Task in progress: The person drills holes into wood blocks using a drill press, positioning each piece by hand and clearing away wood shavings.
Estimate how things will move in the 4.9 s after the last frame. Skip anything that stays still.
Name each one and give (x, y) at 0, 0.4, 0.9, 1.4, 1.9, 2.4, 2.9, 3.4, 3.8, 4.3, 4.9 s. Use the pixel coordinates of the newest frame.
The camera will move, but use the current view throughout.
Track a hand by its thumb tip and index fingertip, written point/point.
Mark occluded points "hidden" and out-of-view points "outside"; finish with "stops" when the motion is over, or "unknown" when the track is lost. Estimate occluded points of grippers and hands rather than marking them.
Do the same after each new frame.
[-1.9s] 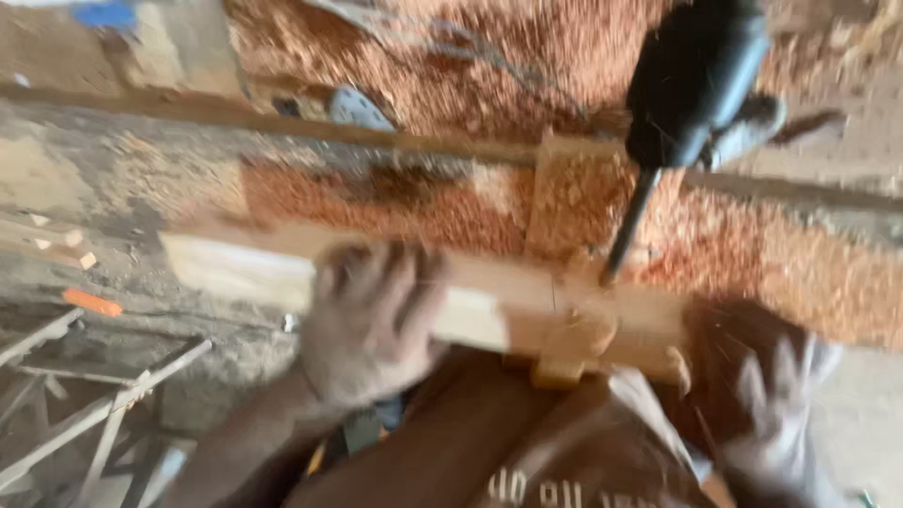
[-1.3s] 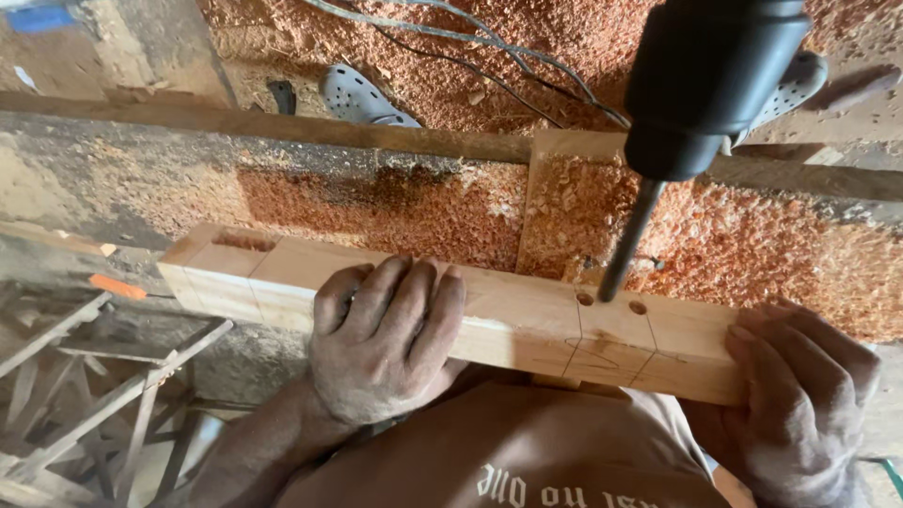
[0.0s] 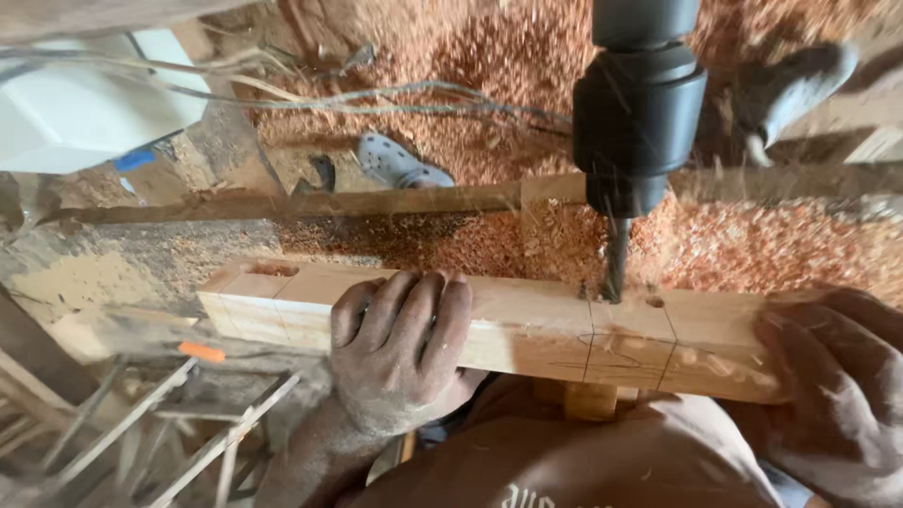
long pale wood block with mortise slots: (497, 326) (481, 309) (473, 308) (464, 313) (466, 305) (464, 315) (459, 318) (457, 316) (447, 293) (454, 303) (462, 304)
left hand: (459, 321)/(455, 275) (483, 330)/(453, 281) (452, 321)/(444, 274) (446, 315)/(436, 268) (435, 307)/(437, 262) (447, 339)/(434, 286) (447, 323)/(431, 279) (438, 319)/(430, 274) (446, 314)/(424, 264) (442, 297)/(428, 262) (437, 302)/(432, 255)
right hand: (721, 371)/(781, 314) (678, 329)/(740, 292) (688, 337)/(731, 311) (701, 353)/(735, 329) (697, 358)/(735, 320) (662, 346)/(717, 322) (669, 336)/(710, 310) (669, 335)/(719, 305) (650, 330)/(716, 288) (678, 338)/(733, 318) (682, 323)/(731, 295)

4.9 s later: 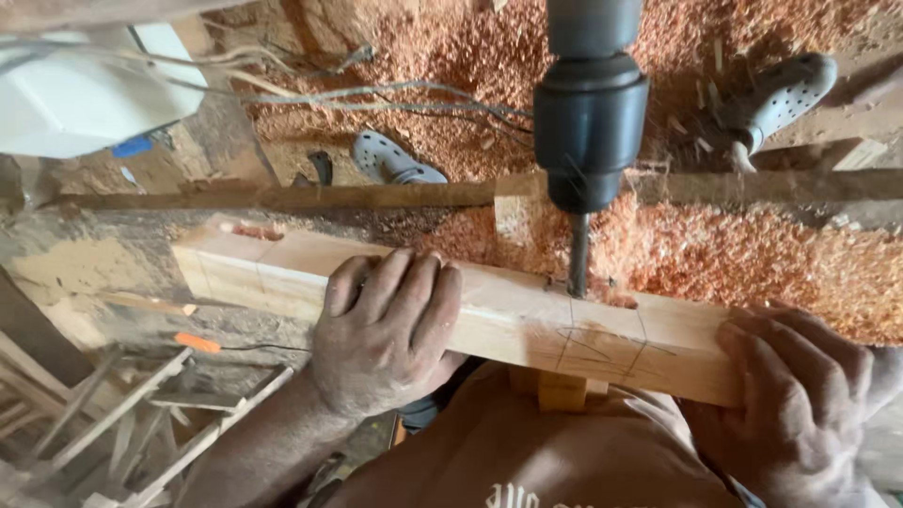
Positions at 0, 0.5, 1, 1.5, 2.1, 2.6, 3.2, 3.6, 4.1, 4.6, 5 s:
long pale wood block with mortise slots: (473, 313) (479, 292) (474, 290) (456, 260) (461, 277) (464, 297) (473, 297) (458, 336) (386, 482) (278, 421) (513, 371)
left hand: (447, 309)/(448, 262) (450, 319)/(452, 263) (462, 319)/(452, 255) (448, 328)/(442, 237) (423, 313)/(398, 229) (406, 317)/(336, 239) (406, 314)/(356, 244) (397, 346)/(330, 282) (342, 507)/outside outside/(315, 352) (484, 422)/(427, 359)
right hand: (686, 349)/(737, 325) (687, 336)/(758, 308) (668, 341)/(747, 302) (665, 345)/(741, 307) (659, 326)/(741, 286) (688, 340)/(745, 313) (681, 340)/(742, 310) (674, 382)/(720, 364) outside/(654, 383) (530, 452)/(608, 463) (740, 458)/outside

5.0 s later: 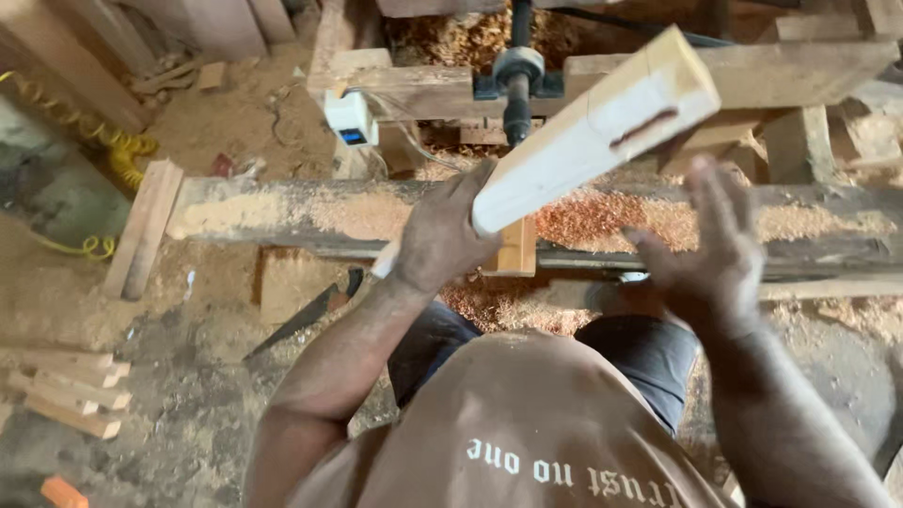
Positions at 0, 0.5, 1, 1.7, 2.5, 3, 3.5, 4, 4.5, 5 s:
long pale wood block with mortise slots: (529, 172) (516, 232) (492, 217) (478, 197) (479, 191) (475, 189) (471, 186) (475, 178) (467, 171) (461, 169)
left hand: (505, 226)/(493, 157) (490, 262)/(503, 207) (457, 229)/(452, 200) (478, 228)/(486, 168) (475, 215)/(484, 184) (478, 205)/(489, 176) (483, 198)/(488, 170) (479, 197)/(484, 171) (473, 196)/(482, 167) (472, 194)/(473, 174)
right hand: (632, 222)/(687, 159) (620, 258)/(659, 199) (616, 248)/(644, 202) (611, 254)/(643, 212) (654, 203)/(662, 190) (649, 212)/(646, 199) (658, 219)/(668, 196) (654, 177)/(653, 180) (635, 178)/(655, 141) (648, 167)/(659, 156)

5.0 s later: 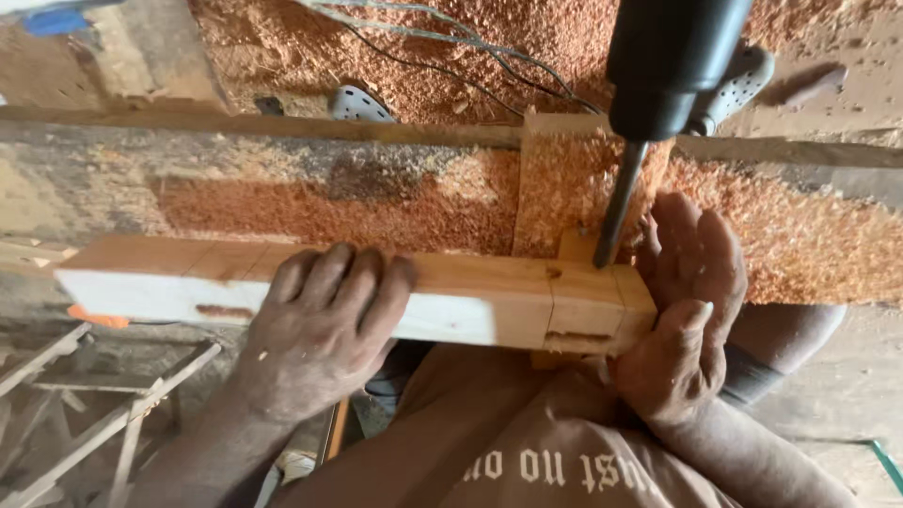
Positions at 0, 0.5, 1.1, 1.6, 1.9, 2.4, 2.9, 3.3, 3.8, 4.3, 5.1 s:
long pale wood block with mortise slots: (370, 294) (374, 281) (367, 272) (358, 267) (349, 261) (343, 257) (344, 276) (342, 258) (348, 255) (357, 258) (357, 259)
left hand: (400, 287)/(393, 262) (401, 288)/(403, 249) (407, 289)/(407, 246) (402, 284)/(408, 238) (402, 282)/(409, 236) (396, 277)/(399, 230) (388, 279)/(396, 244) (389, 272)/(390, 236) (385, 269)/(391, 228) (375, 281)/(384, 233) (380, 263)/(385, 223)
right hand: (703, 317)/(713, 235) (705, 311)/(712, 234) (698, 315)/(716, 225) (721, 308)/(733, 228) (695, 308)/(690, 242) (721, 299)/(767, 218) (666, 283)/(726, 208) (667, 280)/(719, 212) (662, 270)/(697, 208) (660, 279)/(690, 213) (675, 258)/(708, 189)

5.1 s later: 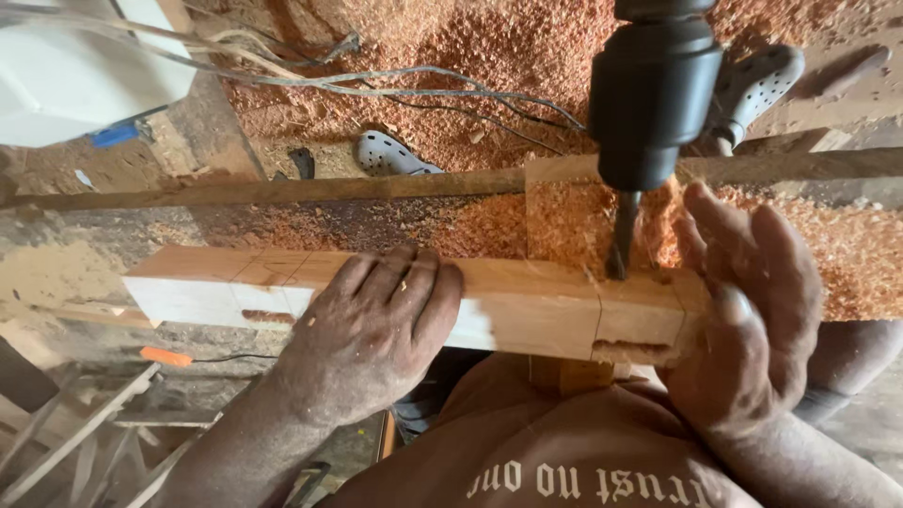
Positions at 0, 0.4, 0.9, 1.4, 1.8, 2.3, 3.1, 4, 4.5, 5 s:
long pale wood block with mortise slots: (420, 302) (406, 311) (404, 282) (394, 278) (394, 279) (396, 273) (388, 274) (387, 258) (386, 252) (388, 249)
left hand: (439, 299)/(442, 261) (428, 311)/(435, 270) (427, 308)/(439, 255) (408, 318)/(358, 247) (415, 309)/(365, 246) (415, 308)/(367, 243) (411, 310)/(352, 240) (408, 301)/(362, 242) (408, 294)/(361, 233) (409, 293)/(361, 228)
right hand: (747, 294)/(783, 222) (742, 338)/(761, 253) (731, 301)/(777, 217) (706, 279)/(770, 210) (732, 277)/(792, 212) (764, 291)/(803, 230) (746, 250)/(780, 183) (744, 262)/(766, 178) (742, 260)/(765, 179) (748, 251)/(767, 172)

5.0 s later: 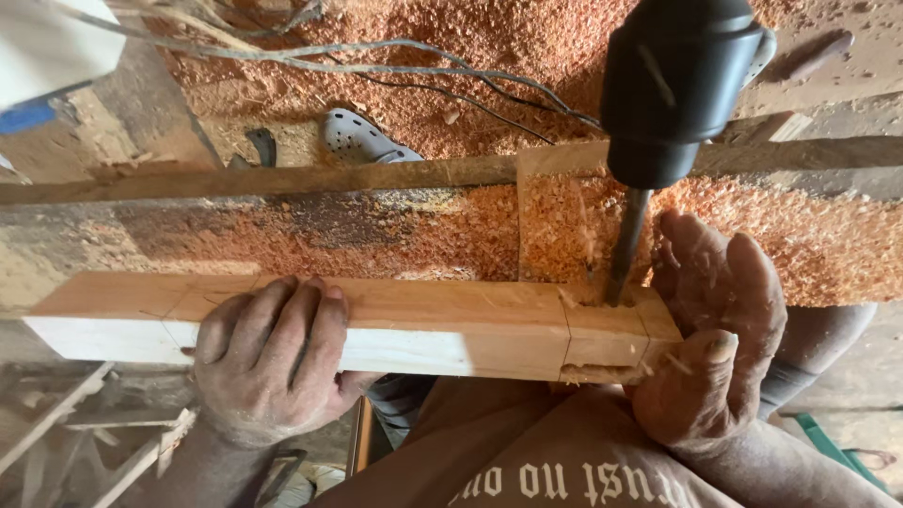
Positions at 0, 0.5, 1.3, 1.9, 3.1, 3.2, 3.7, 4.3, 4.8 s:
long pale wood block with mortise slots: (367, 326) (369, 312) (358, 305) (336, 300) (343, 304) (339, 283) (338, 285) (345, 321) (365, 325)
left hand: (388, 354)/(334, 289) (386, 345)/(336, 280) (389, 334)/(337, 269) (378, 344)/(308, 267) (381, 326)/(312, 257) (375, 324)/(313, 255) (367, 316)/(311, 242) (374, 351)/(311, 282) (393, 367)/(333, 306)
right hand: (730, 345)/(748, 257) (735, 333)/(760, 250) (764, 349)/(789, 268) (657, 326)/(669, 279) (660, 312)/(663, 269) (653, 310)/(660, 273) (628, 327)/(645, 282) (649, 322)/(658, 278) (685, 323)/(686, 290)

